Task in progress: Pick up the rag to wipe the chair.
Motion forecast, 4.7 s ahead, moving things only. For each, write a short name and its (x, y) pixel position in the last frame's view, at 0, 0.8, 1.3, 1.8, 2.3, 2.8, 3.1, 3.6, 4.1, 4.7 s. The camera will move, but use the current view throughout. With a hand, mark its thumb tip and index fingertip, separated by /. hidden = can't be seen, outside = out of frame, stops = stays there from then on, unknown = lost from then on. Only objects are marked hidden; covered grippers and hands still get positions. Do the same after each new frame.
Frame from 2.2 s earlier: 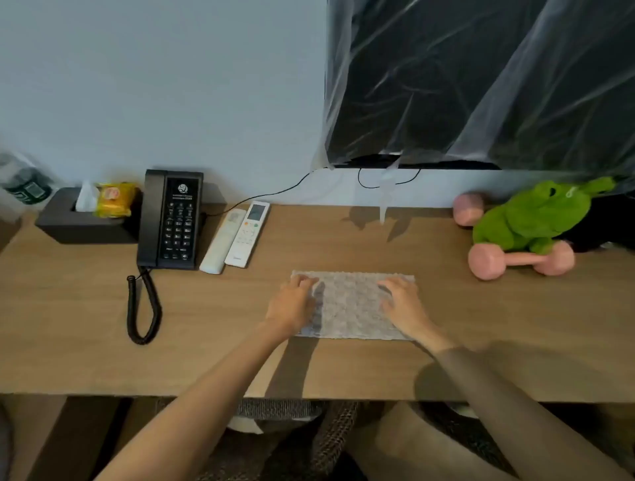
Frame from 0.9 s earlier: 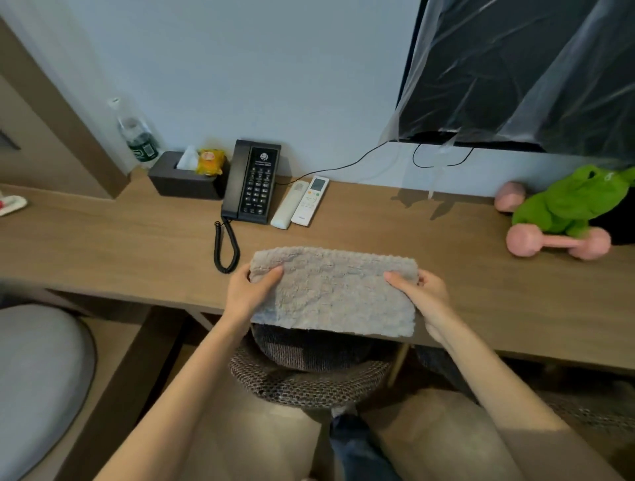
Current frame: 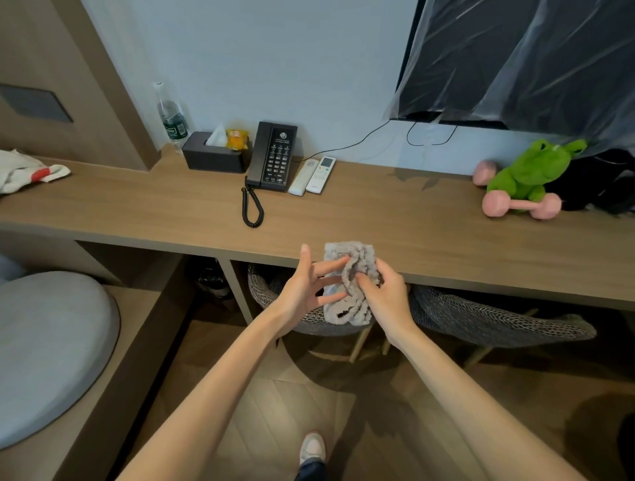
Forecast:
gray textured rag: (349, 283) (350, 310) (355, 305) (354, 308) (352, 363) outside outside outside outside outside
woven fabric chair with wooden arms: (313, 307) (313, 307) (318, 299) (320, 300) (318, 324) (311, 388) (281, 416) (186, 438) (154, 451) (158, 442)
left hand: (311, 245)/(350, 259) (307, 312)/(309, 292) (298, 317)/(307, 297) (300, 321)/(307, 304) (289, 381)/(300, 360) outside outside outside outside outside
right hand: (356, 271)/(352, 255) (358, 302)/(351, 293) (323, 325)/(334, 300) (333, 329)/(333, 308) (328, 396)/(329, 368) outside outside outside outside outside

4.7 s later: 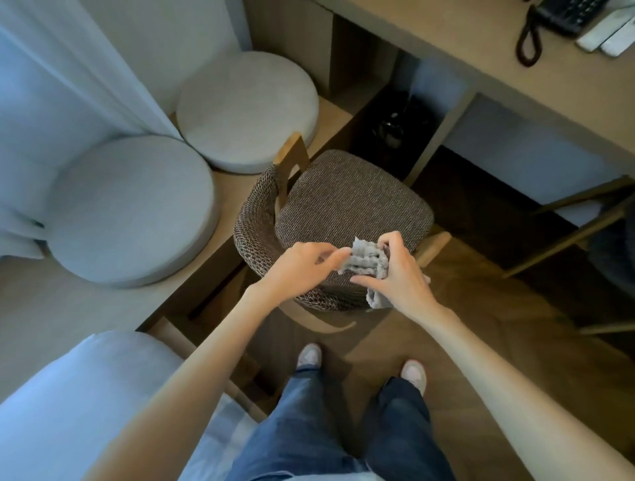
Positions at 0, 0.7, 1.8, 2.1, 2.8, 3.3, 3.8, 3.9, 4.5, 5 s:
gray textured rag: (369, 263) (527, 259) (426, 169) (429, 194) (418, 229) (413, 285) (400, 334) (405, 326) (418, 244) (362, 267)
woven fabric chair with wooden arms: (342, 216) (342, 216) (342, 216) (342, 216) (338, 220) (330, 242) (319, 266) (324, 275) stops
left hand: (347, 251)/(346, 260) (454, 250)/(461, 249) (408, 226)/(401, 234) (432, 240)/(428, 266) (416, 248)/(416, 256) (395, 315)/(401, 320) (383, 363)/(362, 374) (398, 354)/(378, 360) (415, 259)/(418, 262) (355, 278)/(340, 285)
right hand: (350, 279)/(378, 252) (567, 222)/(564, 214) (419, 155)/(418, 162) (426, 188)/(414, 188) (449, 240)/(430, 248) (430, 314)/(428, 309) (403, 334)/(385, 342) (403, 310)/(391, 321) (409, 226)/(408, 224) (335, 255)/(327, 263)

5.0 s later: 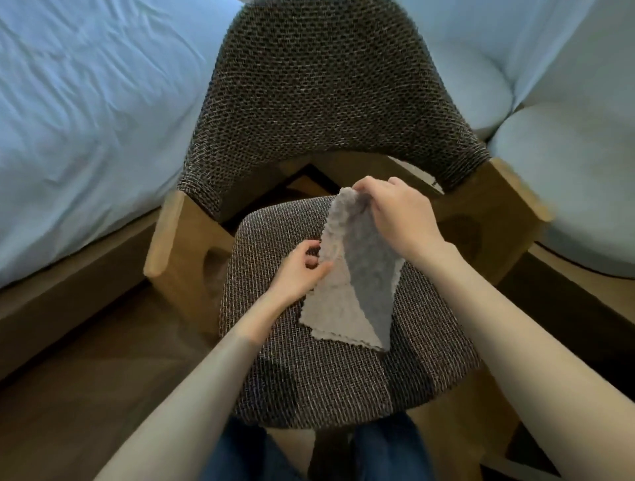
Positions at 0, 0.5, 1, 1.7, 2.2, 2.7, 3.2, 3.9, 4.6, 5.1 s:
gray textured rag: (353, 273) (343, 308) (335, 313) (334, 257) (346, 242) (334, 262) (334, 265) (318, 257) (298, 226) (266, 219)
left hand: (334, 261)/(324, 243) (308, 269)/(316, 254) (292, 264)/(299, 250) (293, 240)/(288, 220) (330, 227)/(332, 218) (315, 256)/(314, 244) (322, 246)/(311, 251) (265, 243)/(268, 233) (258, 241)/(262, 233) (253, 244)/(253, 232)
right hand: (372, 196)/(358, 184) (342, 310)/(331, 291) (319, 317)/(321, 280) (339, 245)/(325, 220) (361, 242)/(372, 232) (348, 268)/(349, 254) (351, 252)/(353, 243) (321, 270)/(313, 246) (294, 227)/(293, 208) (259, 218)/(257, 200)

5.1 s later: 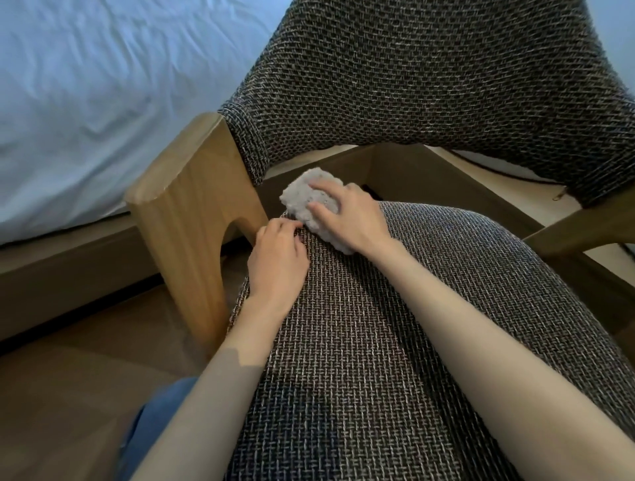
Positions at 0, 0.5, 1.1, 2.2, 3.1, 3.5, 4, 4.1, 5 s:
gray textured rag: (317, 206) (391, 215) (353, 178) (319, 194) (349, 196) (483, 204) (469, 203) (492, 203) (467, 199)
left hand: (296, 233)/(298, 219) (301, 234)/(301, 221) (301, 234)/(301, 221) (300, 237)/(297, 221) (333, 248)/(327, 224) (348, 255)/(345, 230) (384, 266)/(381, 236) (385, 265)/(382, 236) (399, 258)/(386, 230)
right hand: (310, 201)/(311, 182) (397, 202)/(405, 193) (342, 184)/(348, 173) (307, 197)/(325, 208) (341, 203)/(341, 203) (476, 208)/(476, 213) (466, 210)/(464, 210) (486, 208)/(485, 212) (469, 209)/(463, 199)

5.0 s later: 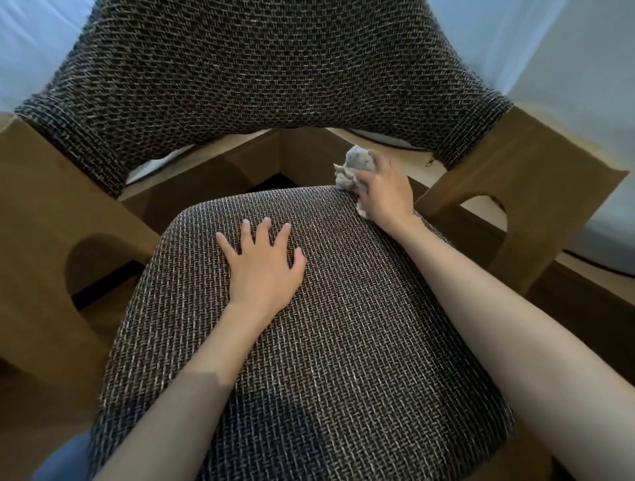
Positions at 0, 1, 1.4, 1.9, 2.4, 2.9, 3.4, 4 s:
gray textured rag: (358, 176) (439, 270) (369, 190) (453, 265) (492, 359) (357, 218) (344, 196) (449, 371)
left hand: (298, 245)/(284, 218) (317, 257)/(313, 229) (317, 256)/(315, 230) (315, 254)/(312, 230) stops
right hand: (360, 185)/(355, 175) (441, 275)/(434, 265) (367, 186)/(368, 188) (447, 274)/(457, 288) (487, 376)/(478, 369) (354, 221)/(355, 225) (343, 204)/(352, 209) (449, 386)/(440, 370)

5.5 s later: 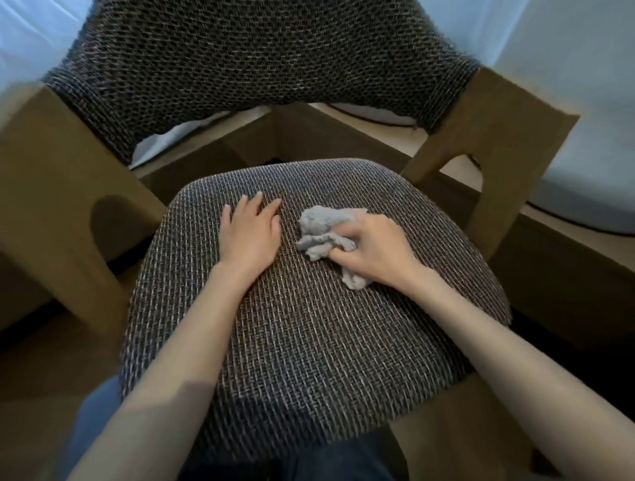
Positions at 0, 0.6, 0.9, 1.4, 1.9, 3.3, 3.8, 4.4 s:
gray textured rag: (331, 239) (330, 335) (285, 211) (264, 168) (299, 315) (227, 166) (223, 240) (213, 430)
left hand: (277, 212)/(276, 193) (261, 256)/(261, 229) (238, 235)/(234, 213) (232, 224)/(232, 204) (222, 227)/(222, 210) (192, 234)/(194, 214) (187, 277)/(193, 258) (83, 333)/(40, 313)
right hand: (326, 247)/(336, 253) (321, 347)/(317, 335) (277, 214)/(281, 209) (262, 173)/(274, 184) (300, 328)/(291, 319) (218, 164)/(233, 172) (226, 247)/(219, 246) (214, 458)/(195, 446)

